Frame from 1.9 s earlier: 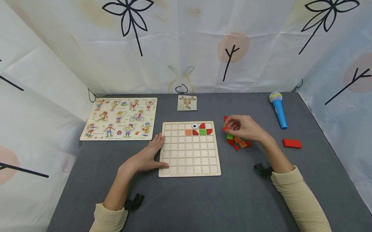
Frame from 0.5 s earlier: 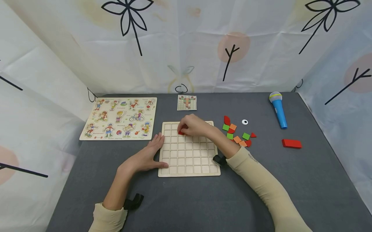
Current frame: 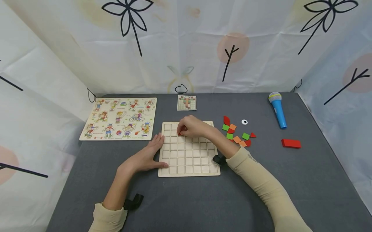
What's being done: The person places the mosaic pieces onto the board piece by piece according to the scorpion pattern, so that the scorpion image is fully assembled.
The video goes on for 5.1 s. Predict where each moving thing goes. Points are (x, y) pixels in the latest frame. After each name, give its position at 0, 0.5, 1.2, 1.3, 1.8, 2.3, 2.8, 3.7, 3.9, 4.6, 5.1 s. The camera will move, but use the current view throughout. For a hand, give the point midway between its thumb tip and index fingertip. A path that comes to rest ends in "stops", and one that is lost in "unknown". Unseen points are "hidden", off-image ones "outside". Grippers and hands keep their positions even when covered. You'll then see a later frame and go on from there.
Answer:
green square mosaic piece: (226, 128) (226, 128) (226, 128) (226, 128) (222, 127) (199, 130) (179, 132) (174, 132) stops
right hand: (178, 134) (197, 132) (224, 129) (224, 129) (220, 128) (198, 131) (177, 134) (173, 134) (178, 132) (212, 120) (223, 116)

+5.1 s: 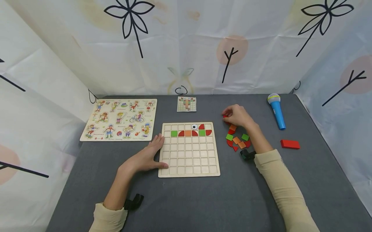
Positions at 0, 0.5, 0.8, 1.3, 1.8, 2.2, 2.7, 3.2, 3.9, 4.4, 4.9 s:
red quarter-circle mosaic piece: (225, 116) (226, 115) (220, 114) (197, 121) (178, 124) (174, 125) stops
red quarter-circle mosaic piece: (228, 122) (228, 122) (228, 122) (228, 122) (228, 122) (228, 122) (228, 122) (228, 122) (228, 122) (228, 121) (219, 120)
right hand: (223, 117) (224, 116) (218, 116) (194, 123) (175, 127) (170, 127) (172, 125) (191, 122) (224, 123) (227, 122) (217, 122)

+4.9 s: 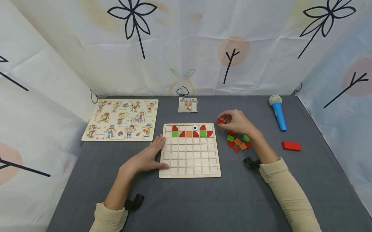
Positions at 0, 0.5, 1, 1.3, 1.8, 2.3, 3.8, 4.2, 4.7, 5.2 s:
red quarter-circle mosaic piece: (220, 121) (196, 129) (177, 131) (169, 132) stops
green square mosaic piece: (231, 138) (231, 138) (231, 138) (231, 138) (231, 138) (231, 138) (230, 138) (231, 138) (229, 137) (211, 136)
right hand: (218, 123) (194, 131) (174, 134) (167, 134) (166, 135) (172, 135) (229, 138) (230, 139) (228, 139) (210, 139)

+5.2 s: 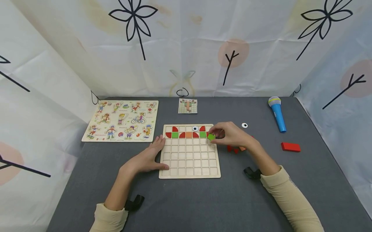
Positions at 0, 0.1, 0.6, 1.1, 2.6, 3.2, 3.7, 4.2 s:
green square mosaic piece: (211, 137) (206, 137) (187, 140) (182, 142) stops
green square mosaic piece: (246, 140) (246, 140) (246, 140) (246, 140) (246, 140) (246, 139) (241, 136) (218, 136)
right hand: (210, 140) (205, 140) (185, 142) (181, 143) (227, 135) (243, 141) (239, 138) (217, 138)

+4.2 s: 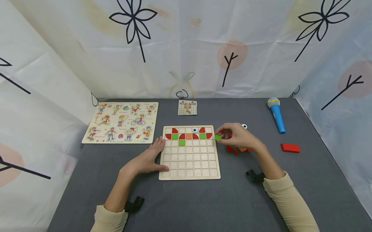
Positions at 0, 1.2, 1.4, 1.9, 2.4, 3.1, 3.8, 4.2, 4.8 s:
green square mosaic piece: (218, 137) (196, 142) stops
round white eye piece: (244, 126) (244, 126) (244, 126) (244, 126) (244, 126) (244, 127) (224, 126) (206, 129) (184, 130)
right hand: (217, 139) (195, 143) (198, 142) (217, 134) (239, 127) (243, 128) (224, 128) (205, 131) (182, 131)

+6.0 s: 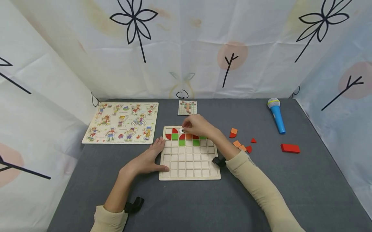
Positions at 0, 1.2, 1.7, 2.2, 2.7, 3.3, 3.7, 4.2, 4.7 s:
red quarter-circle mosaic piece: hidden (229, 148) (229, 148) (221, 145) (204, 147) (196, 149) stops
right hand: (182, 130) (227, 148) (228, 151) (220, 147) (203, 150) (196, 149) (196, 149) (197, 150) (212, 143)

